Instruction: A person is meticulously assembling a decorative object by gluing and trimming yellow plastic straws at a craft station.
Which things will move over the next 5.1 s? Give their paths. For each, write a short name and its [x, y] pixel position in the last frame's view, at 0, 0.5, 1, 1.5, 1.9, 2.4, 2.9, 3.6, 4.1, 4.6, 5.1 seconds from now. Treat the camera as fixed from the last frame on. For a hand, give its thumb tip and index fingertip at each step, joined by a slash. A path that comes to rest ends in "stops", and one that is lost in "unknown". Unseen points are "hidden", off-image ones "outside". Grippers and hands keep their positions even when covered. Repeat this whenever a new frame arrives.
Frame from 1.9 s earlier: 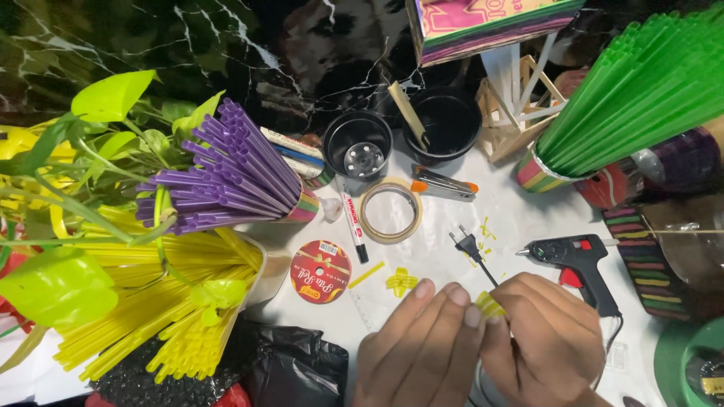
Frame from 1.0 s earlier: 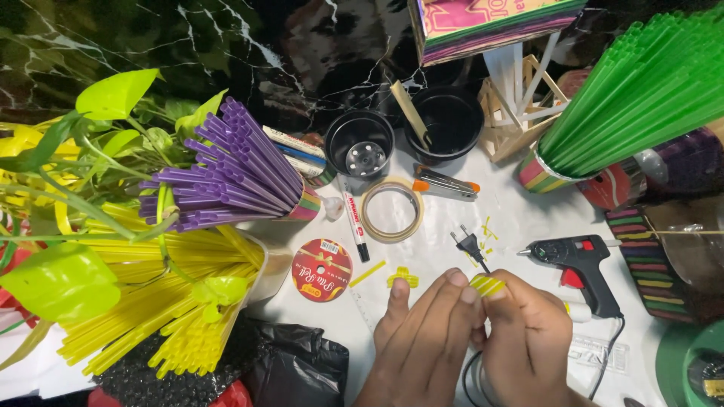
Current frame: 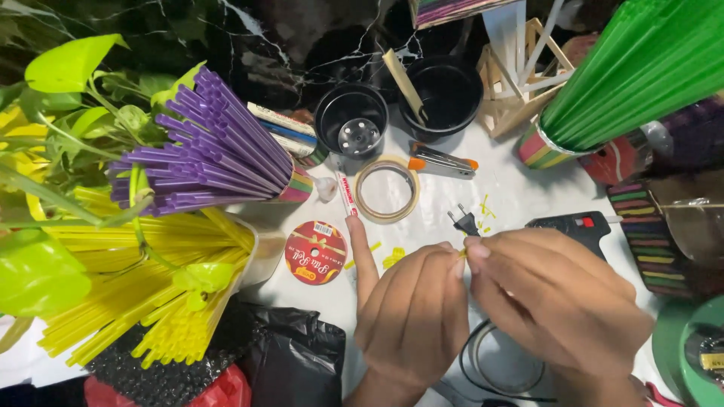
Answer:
flattened yellow straw piece: [463, 253] [451, 233] [485, 246] [500, 259] [487, 257] [483, 248] [505, 248] [507, 267] [501, 250] [509, 257] [508, 261]
clear plastic ruler: [547, 316] [536, 311] [524, 316] [571, 277] [566, 266] [502, 233] [498, 239] [528, 333] [499, 238] [495, 241] [491, 244]
left hand: [453, 269]/[452, 264] [424, 253]/[428, 255] [460, 262]/[460, 255] [484, 293]/[487, 295] [471, 273]/[470, 271] [461, 255]/[464, 257] [476, 259]/[480, 257] [482, 273]/[493, 265] [477, 263]/[477, 257] [474, 272]/[484, 271] [479, 271]/[480, 262]
right hand: [479, 255]/[480, 256] [496, 326]/[504, 291] [532, 342]/[507, 290] [509, 258]/[505, 263] [497, 256]/[495, 263] [494, 250]/[479, 187] [483, 256]/[479, 192] [523, 257]/[486, 281] [479, 259]/[481, 196] [535, 250]/[510, 216] [480, 269]/[478, 205]

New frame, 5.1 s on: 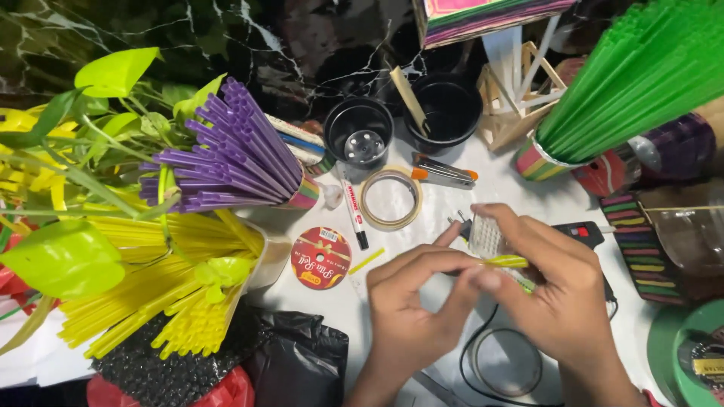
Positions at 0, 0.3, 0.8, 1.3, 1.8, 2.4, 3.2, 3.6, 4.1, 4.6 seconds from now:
flattened yellow straw piece: [506, 262] [509, 266] [507, 259] [510, 261] [499, 251] [513, 279] [488, 261] [489, 261] [488, 259] [505, 253]
clear plastic ruler: [491, 243] [504, 250] [509, 240] [498, 249] [495, 248] [536, 333] [584, 294] [574, 300] [588, 298] [507, 241]
left hand: [479, 270]/[480, 263] [485, 269]/[496, 273] [485, 267]/[484, 260] [484, 273]/[483, 265] [485, 272]/[484, 265] [468, 277]/[476, 277] [463, 262]/[465, 257] [465, 272]/[461, 253] [469, 268]/[467, 268] [485, 263]/[485, 264]
right hand: [480, 270]/[477, 211] [516, 239]/[496, 226] [478, 268]/[485, 210] [492, 265]/[471, 235] [489, 263]/[473, 233] [552, 264]/[538, 278] [496, 278]/[511, 254] [517, 271]/[513, 267] [507, 277]/[525, 241] [551, 249]/[483, 190]

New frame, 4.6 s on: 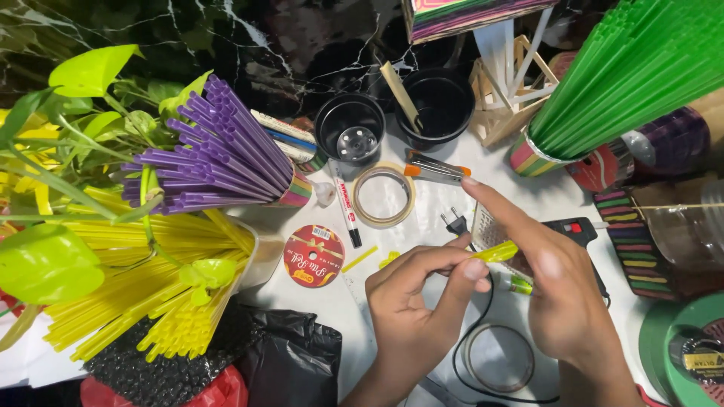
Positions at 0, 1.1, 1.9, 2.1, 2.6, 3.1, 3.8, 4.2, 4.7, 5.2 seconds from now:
flattened yellow straw piece: [496, 252] [496, 254] [488, 253] [504, 264] [507, 267] [440, 243] [495, 267] [504, 258] [425, 229] [480, 250]
clear plastic ruler: [498, 240] [487, 243] [526, 233] [513, 240] [482, 247] [481, 245] [479, 242] [479, 235] [611, 260] [577, 250]
left hand: [474, 262]/[475, 263] [481, 276]/[488, 272] [470, 264]/[472, 263] [486, 274]/[481, 273] [470, 269]/[475, 265] [412, 255]/[419, 258] [467, 279]/[470, 275] [472, 265]/[479, 262] [407, 241]/[411, 246] [457, 269]/[459, 261]
right hand: [541, 249]/[475, 187] [499, 253]/[511, 280] [559, 270]/[529, 259] [486, 270]/[519, 253] [484, 258]/[488, 282] [675, 242]/[578, 228] [471, 272]/[499, 273] [486, 252]/[502, 275] [668, 237]/[618, 247] [496, 277]/[490, 219]

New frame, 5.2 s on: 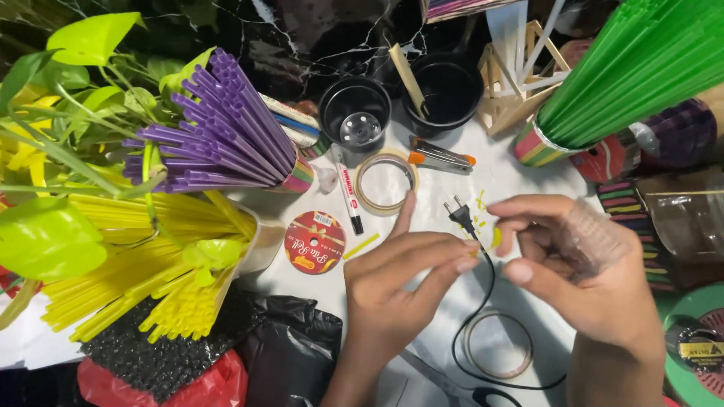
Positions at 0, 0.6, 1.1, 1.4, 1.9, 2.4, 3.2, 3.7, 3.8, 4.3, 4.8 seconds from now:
flattened yellow straw piece: [493, 239] [491, 240] [489, 241] [508, 244] [523, 249] [514, 251] [498, 237] [512, 235] [510, 234] [473, 237] [494, 279]
clear plastic ruler: [588, 241] [558, 267] [500, 213] [496, 220] [499, 231] [512, 230] [509, 222] [486, 223] [485, 224] [495, 229] [504, 233]
left hand: [469, 258]/[471, 249] [476, 250]/[473, 244] [467, 244]/[467, 247] [477, 246]/[484, 243] [486, 260]/[492, 255] [481, 254]/[487, 257] [468, 244]/[471, 245] [481, 248]/[484, 249] [480, 250]/[485, 250] [442, 238]/[443, 235] [447, 288]/[466, 273]
right hand: [505, 267]/[500, 209] [489, 243]/[489, 233] [488, 286]/[494, 178] [490, 238]/[497, 211] [502, 249]/[497, 256] [526, 248]/[515, 256] [514, 272]/[506, 239] [491, 236]/[493, 249] [495, 237]/[494, 254] [541, 216]/[521, 206] [476, 251]/[479, 203]

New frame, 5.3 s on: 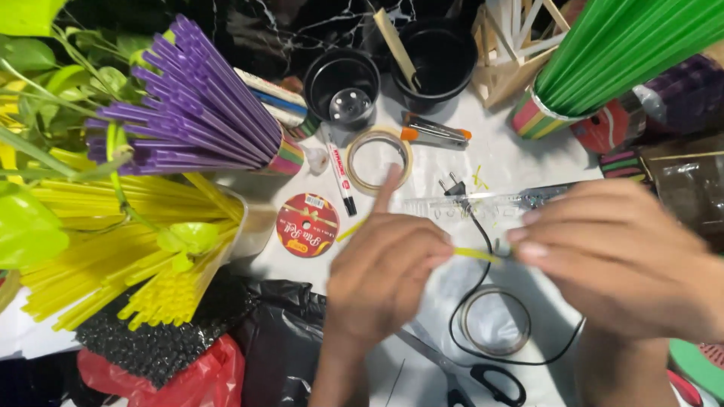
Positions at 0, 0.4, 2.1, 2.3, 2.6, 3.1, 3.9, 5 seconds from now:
flattened yellow straw piece: [477, 256] [477, 259] [444, 288] [454, 302] [457, 315] [458, 263] [383, 231] [374, 233]
black-handled scissors: [448, 365] [448, 365] hidden [654, 387] [636, 288] [570, 222] [457, 256] [465, 274]
left hand: [438, 255]/[447, 242] [442, 255]/[449, 252] [416, 269]/[425, 270] [426, 287]/[435, 279] [435, 301]/[436, 265] [440, 288]/[426, 246] [375, 238]/[369, 240] [370, 242]/[371, 256]
right hand: [537, 269]/[520, 254] [578, 265]/[583, 263] unknown

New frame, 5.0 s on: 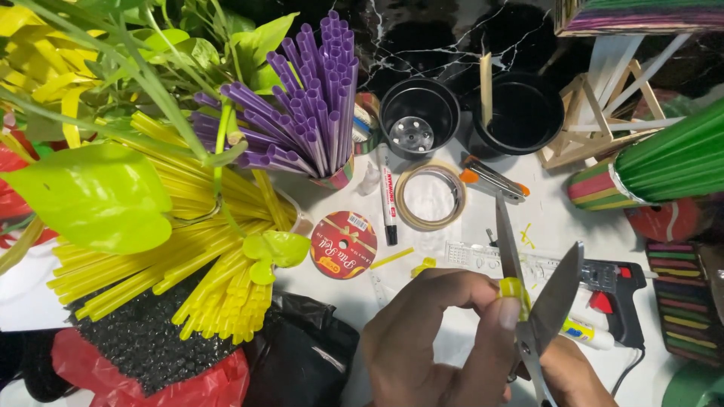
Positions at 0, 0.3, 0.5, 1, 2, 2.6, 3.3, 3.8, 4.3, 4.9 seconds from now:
right hand: [563, 359]/[542, 356] [516, 396]/[496, 373] [514, 400]/[482, 360] outside/[494, 376] outside/[499, 372] outside/[503, 388] outside/[490, 375] [506, 404]/[501, 387] [514, 400]/[504, 388] outside/[494, 379]

